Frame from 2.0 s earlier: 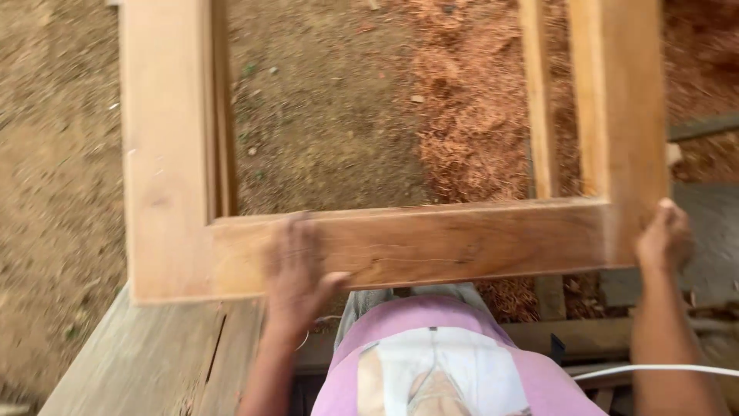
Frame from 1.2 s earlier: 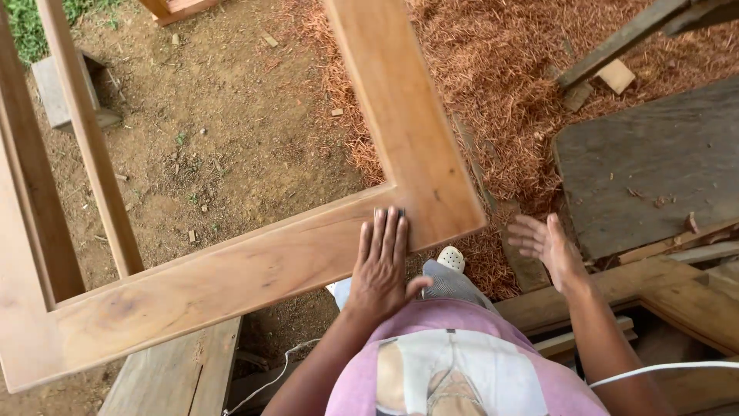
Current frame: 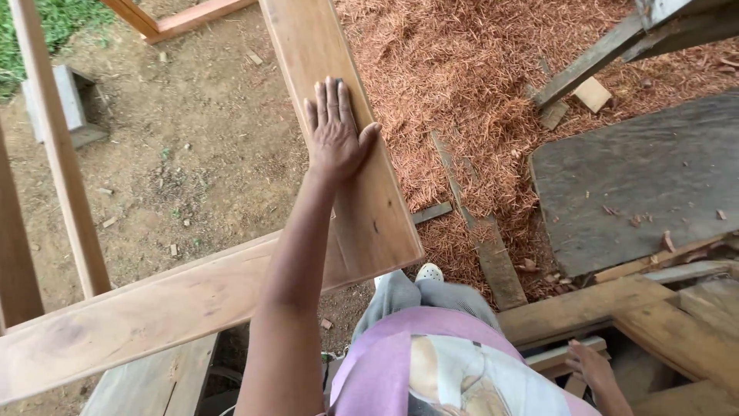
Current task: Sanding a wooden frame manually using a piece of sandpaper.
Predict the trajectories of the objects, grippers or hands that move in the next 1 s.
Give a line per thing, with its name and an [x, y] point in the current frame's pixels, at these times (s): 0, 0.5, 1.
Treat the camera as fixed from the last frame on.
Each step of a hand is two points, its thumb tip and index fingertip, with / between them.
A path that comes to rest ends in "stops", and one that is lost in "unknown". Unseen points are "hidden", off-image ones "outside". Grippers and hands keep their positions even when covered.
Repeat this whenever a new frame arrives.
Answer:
gray sandpaper block: [337, 83] [374, 246] [376, 183]
left hand: [379, 123]/[339, 85] [416, 304]/[369, 248] [428, 223]/[374, 188]
right hand: [574, 337]/[571, 343] [582, 316]/[582, 311] [600, 242]/[597, 245]

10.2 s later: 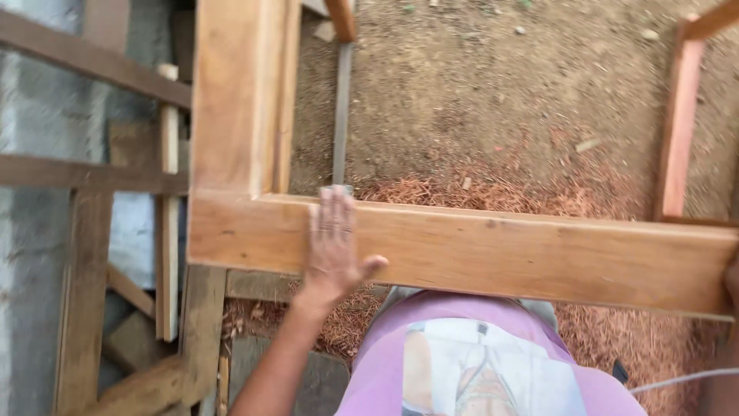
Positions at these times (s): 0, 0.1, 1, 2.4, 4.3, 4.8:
gray sandpaper block: [343, 192] [411, 192] [550, 227] [533, 222] outside outside
wide-board wooden frame: hidden [580, 262] [587, 240] [494, 230] hidden hidden
left hand: [385, 262]/[345, 195] [440, 272]/[413, 198] [402, 219]/[387, 174] [392, 228]/[381, 186] unknown

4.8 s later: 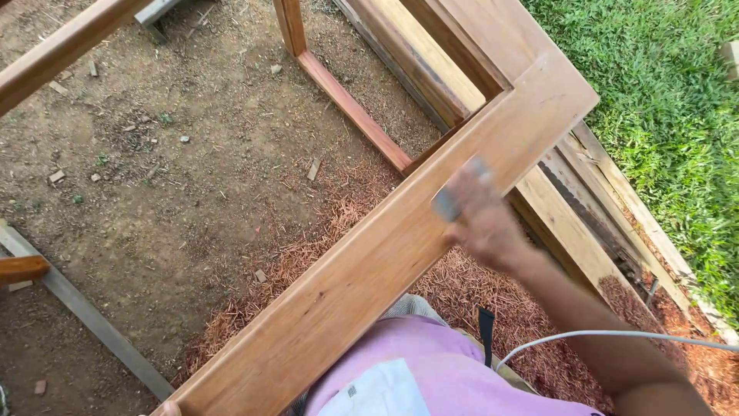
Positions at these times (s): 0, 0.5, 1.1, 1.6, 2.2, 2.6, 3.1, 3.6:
gray sandpaper block: [455, 194] [528, 120] [372, 244] [434, 155] [340, 205] [292, 224] [261, 257] [268, 248]
wide-board wooden frame: hidden [311, 311] [305, 316] [285, 313] [265, 310] [258, 310] [245, 324] [239, 336]
right hand: [445, 228]/[457, 174] [504, 146]/[528, 107] [388, 283]/[358, 240] [425, 164]/[432, 156] [345, 256]/[333, 207] [295, 283]/[284, 227] [271, 317]/[260, 260] [281, 304]/[265, 253]

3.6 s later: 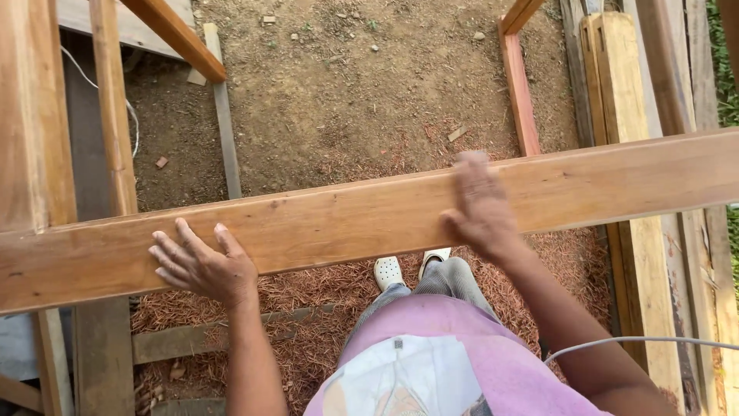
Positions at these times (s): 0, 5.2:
gray sandpaper block: [471, 161] [603, 157]
wide-board wooden frame: [375, 218] [393, 220]
left hand: [216, 225]/[176, 222] [337, 206]/[300, 183]
right hand: [446, 213]/[461, 164] [573, 212]/[590, 163]

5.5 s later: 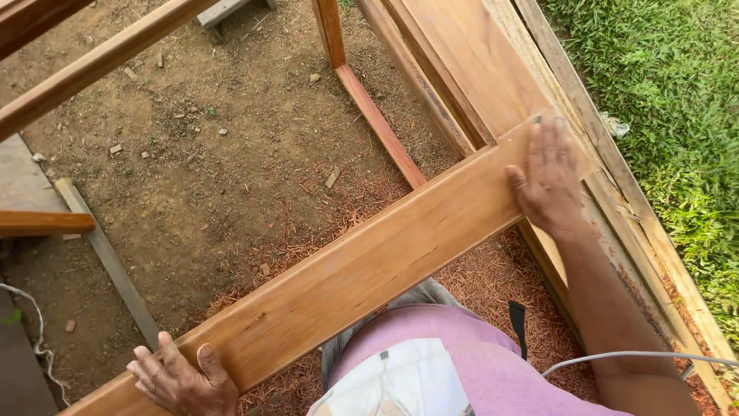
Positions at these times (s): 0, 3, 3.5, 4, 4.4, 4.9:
gray sandpaper block: [547, 122] [269, 269] [226, 299] [269, 288] [395, 217] [496, 152]
wide-board wooden frame: [294, 312] hidden hidden [330, 340] [348, 322] [362, 315]
left hand: [205, 344]/[164, 335] [273, 299]/[258, 277] [216, 310]/[212, 311] [257, 297]/[254, 293] [383, 225]/[378, 227] [481, 166]/[474, 164]

